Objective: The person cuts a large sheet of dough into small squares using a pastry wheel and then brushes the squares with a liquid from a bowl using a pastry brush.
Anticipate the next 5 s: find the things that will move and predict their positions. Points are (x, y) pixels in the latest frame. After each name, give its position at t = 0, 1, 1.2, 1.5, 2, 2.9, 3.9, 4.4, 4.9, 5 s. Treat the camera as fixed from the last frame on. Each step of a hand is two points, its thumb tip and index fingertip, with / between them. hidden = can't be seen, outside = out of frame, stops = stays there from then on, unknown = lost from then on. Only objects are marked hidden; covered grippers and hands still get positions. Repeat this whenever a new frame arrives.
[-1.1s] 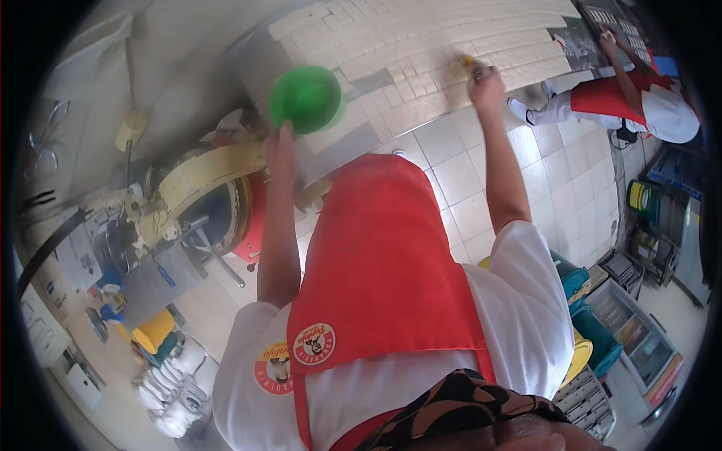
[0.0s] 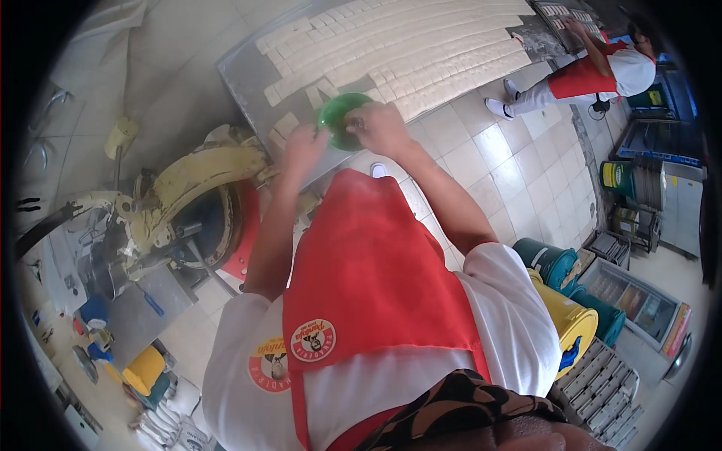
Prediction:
green plastic bowl: (346, 121) (303, 100) (295, 109) (296, 115) (341, 99) (258, 108) (269, 131) (309, 118) (319, 114) (313, 113)
yellow-handled pastry brush: (354, 123) (393, 119) (440, 89) (382, 126) (344, 115) (315, 124) (401, 82) (310, 117) (316, 122) (326, 103)
left hand: (321, 129)/(312, 134) (284, 122)/(287, 128) (276, 132)/(280, 137) (276, 137)/(276, 143) (320, 114)/(311, 122) (242, 137)/(252, 141) (252, 159)/(259, 161) (290, 129)/(284, 134) (300, 128)/(293, 137) (294, 129)/(287, 137)
right hand: (354, 130)/(351, 122) (395, 113)/(399, 109) (436, 98)/(439, 89) (381, 131)/(382, 120) (346, 111)/(343, 105) (314, 120)/(324, 122) (393, 90)/(395, 83) (314, 121)/(307, 113) (320, 124)/(313, 116) (333, 104)/(330, 96)

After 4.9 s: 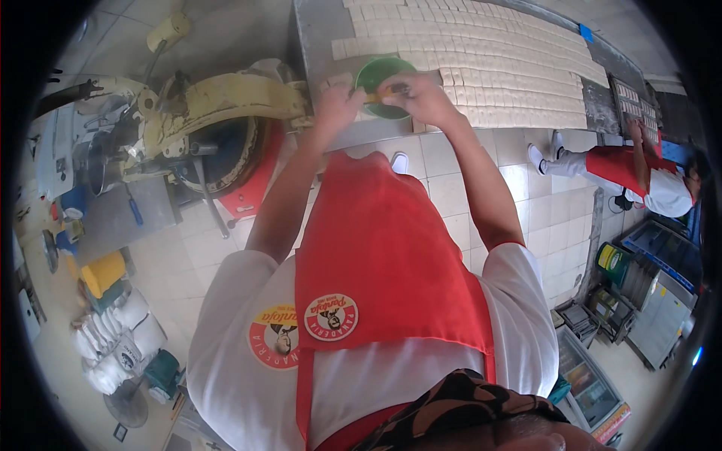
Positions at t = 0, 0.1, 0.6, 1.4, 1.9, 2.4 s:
green plastic bowl: (387, 87) (381, 83) (333, 26) (319, 24) (303, 33) (324, 37)
yellow-handled pastry brush: (387, 94) (405, 80) (415, 56) (377, 72) (390, 75) (409, 66)
left hand: (363, 91)/(350, 96) (356, 90)/(344, 94) (305, 50)/(309, 57) (286, 46)/(292, 53) (274, 57)/(283, 59) (296, 55)/(304, 66)
right hand: (389, 98)/(386, 87) (411, 84)/(411, 75) (442, 65)/(433, 61) (373, 64)/(380, 73) (384, 83)/(381, 73) (410, 72)/(406, 63)

